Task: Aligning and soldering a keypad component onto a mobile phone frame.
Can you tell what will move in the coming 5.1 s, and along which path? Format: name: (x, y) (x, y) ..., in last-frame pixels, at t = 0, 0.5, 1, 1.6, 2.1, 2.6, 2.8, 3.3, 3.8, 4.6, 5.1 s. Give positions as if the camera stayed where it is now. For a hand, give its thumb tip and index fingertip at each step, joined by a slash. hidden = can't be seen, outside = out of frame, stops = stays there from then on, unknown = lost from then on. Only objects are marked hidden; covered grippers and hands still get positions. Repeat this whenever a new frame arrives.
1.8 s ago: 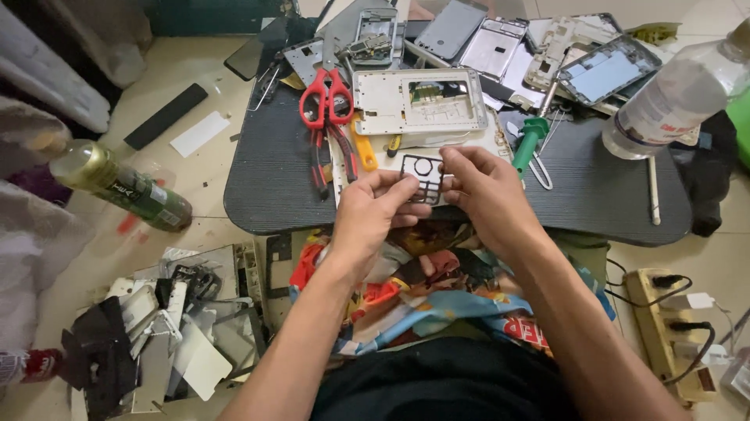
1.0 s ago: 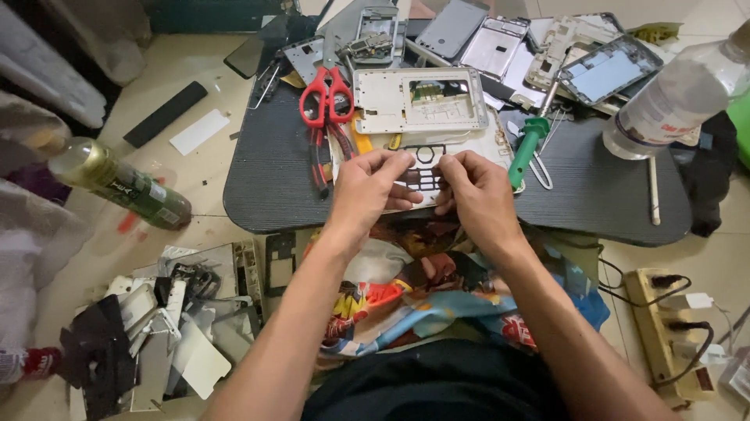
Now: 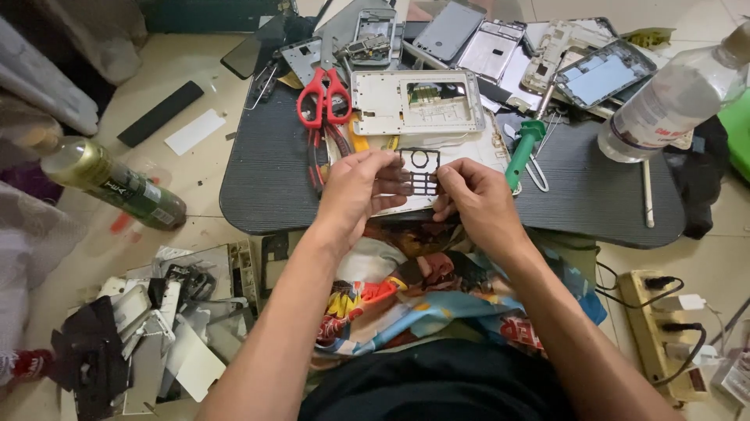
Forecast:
black plastic keypad grid: (418, 173) (420, 174) (419, 176) (424, 169) (421, 168) (422, 167) (419, 161) (346, 163) (275, 166) stops
off-white tablet frame with rectangular cutout: (415, 103) (415, 103) (415, 103) (415, 103) (415, 103) (415, 103) (415, 103) (415, 103) (418, 102) (405, 95) (616, 145)
left hand: (393, 153)/(401, 161) (397, 151)/(399, 161) (400, 158)/(398, 166) (411, 155)/(405, 166) (408, 168)/(405, 165) (408, 167)/(405, 164) (405, 163)/(403, 161) (263, 156)/(263, 157) (370, 127)/(361, 129) (315, 110)/(313, 102) (484, 156)/(489, 152)
right hand: (443, 169)/(433, 181) (446, 172)/(437, 181) (446, 171)/(436, 183) (445, 168)/(436, 177) (443, 171)/(434, 182) (443, 170)/(435, 184) (447, 164)/(436, 180) (436, 170)/(432, 186) (434, 173)/(430, 191) (482, 139)/(449, 152) (667, 194)/(641, 192)

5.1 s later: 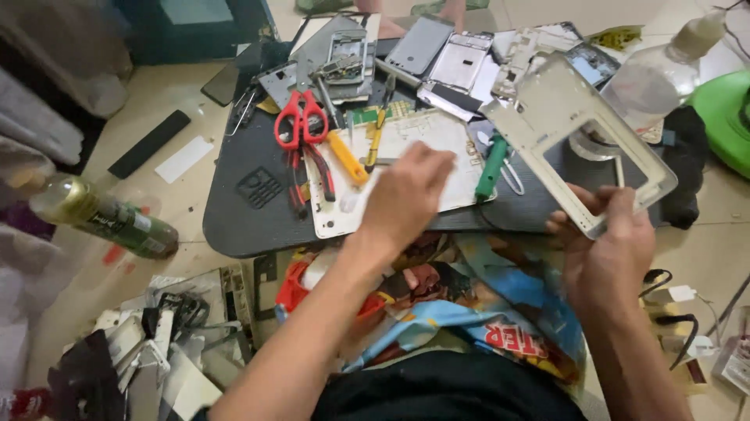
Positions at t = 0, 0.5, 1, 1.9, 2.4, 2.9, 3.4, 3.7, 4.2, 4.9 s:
off-white tablet frame with rectangular cutout: (578, 145) (592, 163) (560, 125) (501, 112) (496, 119) (497, 119) (494, 122) stops
green-handled soldering iron: (498, 149) (500, 141) (394, 121) (315, 133) (351, 164) (335, 163) (344, 158) stops
left hand: (450, 166)/(456, 162) (476, 176)/(496, 172) (386, 155)/(362, 136) (279, 155)/(292, 144) (299, 138)/(316, 160) (300, 147)/(314, 162) (311, 147)/(325, 163) (316, 146)/(328, 164) stops
right hand: (629, 190)/(606, 189) (636, 208)/(617, 209) (555, 170)/(583, 180) (507, 145)/(537, 149) (483, 148)/(523, 156) (504, 148)/(538, 151) (504, 152)/(535, 160) (501, 153)/(533, 160) (489, 160)/(524, 163) (497, 160)/(532, 165)

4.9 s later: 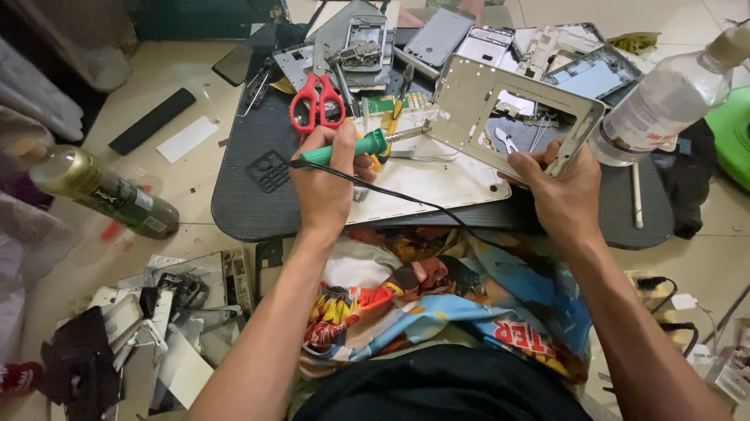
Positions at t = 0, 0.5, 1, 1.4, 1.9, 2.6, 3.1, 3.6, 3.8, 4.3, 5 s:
off-white tablet frame with rectangular cutout: (516, 117) (517, 119) (517, 117) (519, 118) (524, 111) (507, 88) (506, 88) (507, 91) (507, 90) (515, 90) (519, 90)
green-handled soldering iron: (375, 141) (378, 142) (379, 143) (379, 143) (382, 139) (376, 143) (389, 152) (393, 153) (391, 151) (400, 146) (380, 139)
left hand: (347, 121)/(357, 146) (353, 120)/(361, 148) (360, 125)/(365, 148) (364, 125)/(366, 145) (373, 130)/(368, 145) (361, 126)/(364, 145) (386, 142)/(383, 157) (396, 144)/(387, 160) (391, 142)/(384, 156) (400, 155)/(391, 142) (375, 137)/(364, 141)
right hand: (522, 155)/(557, 163) (518, 156)/(551, 165) (521, 153)/(553, 160) (526, 154)/(553, 161) (522, 157)/(549, 149) (520, 130)/(530, 118) (525, 130)/(533, 120) (526, 130)/(535, 121) (526, 130)/(534, 120) (529, 131)/(536, 123) (530, 132)/(540, 125)

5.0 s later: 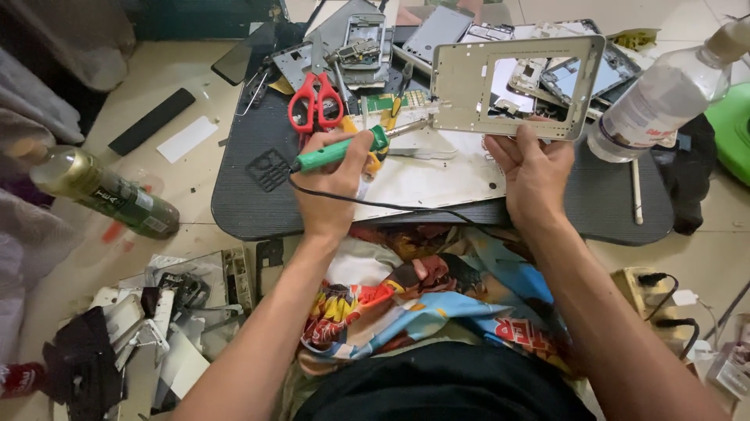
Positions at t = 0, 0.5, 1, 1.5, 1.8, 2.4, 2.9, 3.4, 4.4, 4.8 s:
green-handled soldering iron: (376, 138) (381, 141) (389, 144) (385, 142) (401, 154) (391, 145) (402, 168) (389, 152) (397, 151) (406, 157)
left hand: (371, 136)/(361, 141) (384, 139)/(367, 142) (394, 152)/(381, 143) (396, 147)/(376, 143) (410, 171)/(403, 159) (398, 155)/(380, 142) (402, 184)/(406, 179) (399, 153)/(380, 150) (410, 163)/(391, 150) (416, 173)/(407, 164)

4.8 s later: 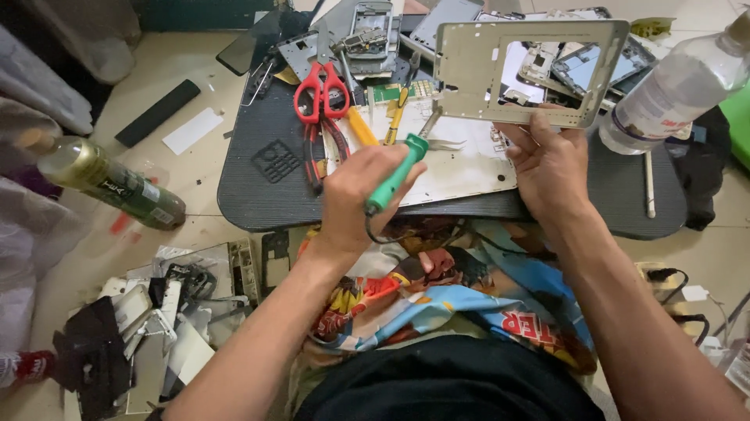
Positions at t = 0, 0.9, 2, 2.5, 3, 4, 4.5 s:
off-white tablet frame with rectangular cutout: (530, 72) (523, 72) (537, 71) (496, 90) (511, 93) (523, 83) (523, 84)
green-handled soldering iron: (415, 146) (417, 144) (374, 121) (359, 49) (372, 139) (439, 123) (445, 125)
left hand: (425, 163)/(415, 153) (434, 160)/(419, 148) (365, 111)/(366, 132) (335, 46)/(349, 55) (338, 127)/(356, 141) (435, 101)/(427, 137) (450, 103)/(442, 138)
right hand: (541, 118)/(550, 112) (538, 114)/(546, 109) (548, 110)/(558, 109) (516, 121)/(536, 105) (522, 125)/(544, 129) (530, 118)/(534, 120) (530, 121)/(532, 120)

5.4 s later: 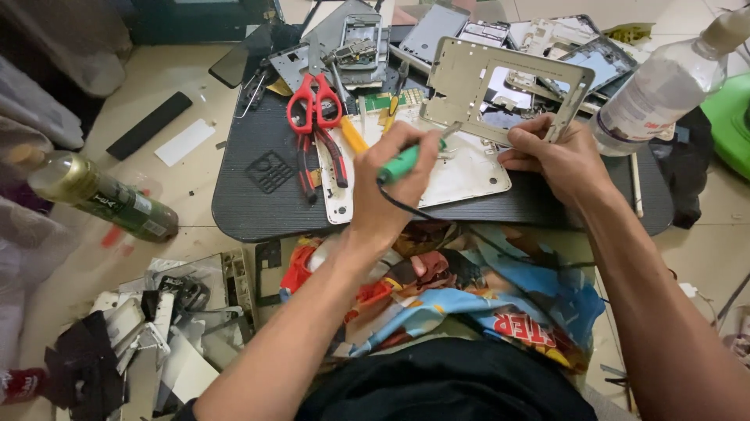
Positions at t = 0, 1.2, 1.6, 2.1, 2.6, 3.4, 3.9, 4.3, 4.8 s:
green-handled soldering iron: (427, 146) (438, 146) (424, 147) (417, 139) (454, 164) (435, 156) (428, 154) stops
left hand: (439, 131)/(432, 152) (439, 162)/(443, 138) (428, 149)/(419, 158) (405, 128)/(408, 154) (465, 163)/(455, 170) (447, 162)/(432, 178) (431, 151)/(421, 174) (419, 148)/(414, 173) (420, 141)/(413, 169)

